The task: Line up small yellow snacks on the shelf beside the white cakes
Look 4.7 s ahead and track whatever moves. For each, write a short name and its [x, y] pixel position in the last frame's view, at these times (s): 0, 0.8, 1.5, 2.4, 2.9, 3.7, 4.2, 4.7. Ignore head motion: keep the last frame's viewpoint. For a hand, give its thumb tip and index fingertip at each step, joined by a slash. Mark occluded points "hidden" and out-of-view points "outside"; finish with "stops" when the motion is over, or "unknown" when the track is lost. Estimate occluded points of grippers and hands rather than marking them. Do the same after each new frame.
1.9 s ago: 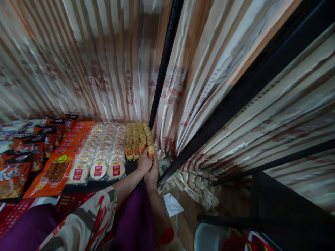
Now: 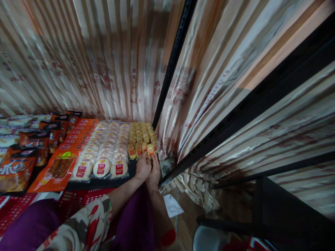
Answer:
right hand: [150, 164]/[152, 156] [151, 162]/[152, 154] [152, 164]/[152, 154] [151, 164]/[152, 153] [150, 164]/[149, 154] [148, 162]/[147, 152] stops

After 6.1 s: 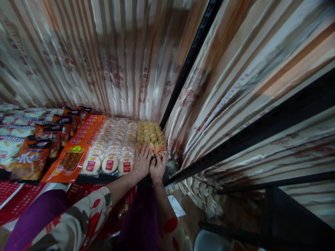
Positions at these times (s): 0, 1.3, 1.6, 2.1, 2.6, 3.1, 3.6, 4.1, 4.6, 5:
left hand: [153, 160]/[152, 151] [150, 161]/[152, 151] [148, 162]/[150, 154] [147, 162]/[150, 154] [148, 161]/[150, 154] [147, 161]/[150, 154] stops

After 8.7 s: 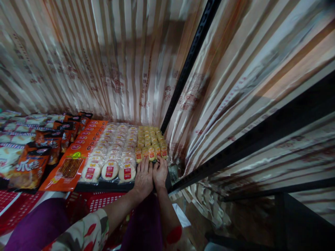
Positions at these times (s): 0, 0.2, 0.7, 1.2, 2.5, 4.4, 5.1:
left hand: [149, 173]/[151, 163] [149, 176]/[150, 164] [149, 174]/[149, 163] [148, 173]/[150, 162] [148, 165]/[150, 152] [152, 161]/[155, 150] [152, 161]/[154, 150]
right hand: [158, 164]/[156, 157] [158, 164]/[156, 157] [158, 164]/[156, 157] [160, 163]/[162, 154] [168, 148]/[170, 144] [165, 134]/[164, 133] [171, 137]/[168, 133]

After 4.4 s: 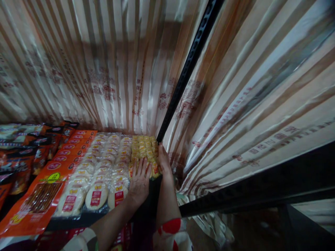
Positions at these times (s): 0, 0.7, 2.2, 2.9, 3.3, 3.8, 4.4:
left hand: [148, 179]/[151, 164] [148, 179]/[150, 164] [145, 206]/[148, 190] [149, 191]/[155, 177] [148, 184]/[154, 171] stops
right hand: [162, 146]/[160, 143] [169, 149]/[164, 144] [161, 167]/[165, 158] [163, 168]/[165, 161] [164, 167]/[164, 162] [165, 166]/[166, 161] [167, 167]/[167, 161]

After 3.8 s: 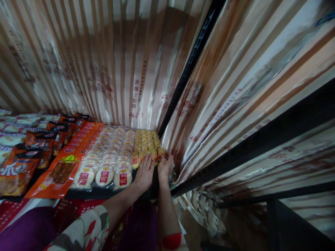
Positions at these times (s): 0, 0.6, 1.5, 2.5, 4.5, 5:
left hand: [149, 171]/[155, 161] [147, 172]/[154, 161] [131, 168]/[137, 164] [134, 174]/[138, 171] [157, 146]/[159, 149] [157, 146]/[158, 149]
right hand: [164, 156]/[166, 153] [166, 156]/[167, 151] [139, 164]/[139, 163] [139, 171]/[138, 168] [152, 171]/[153, 161] [154, 172]/[156, 161]

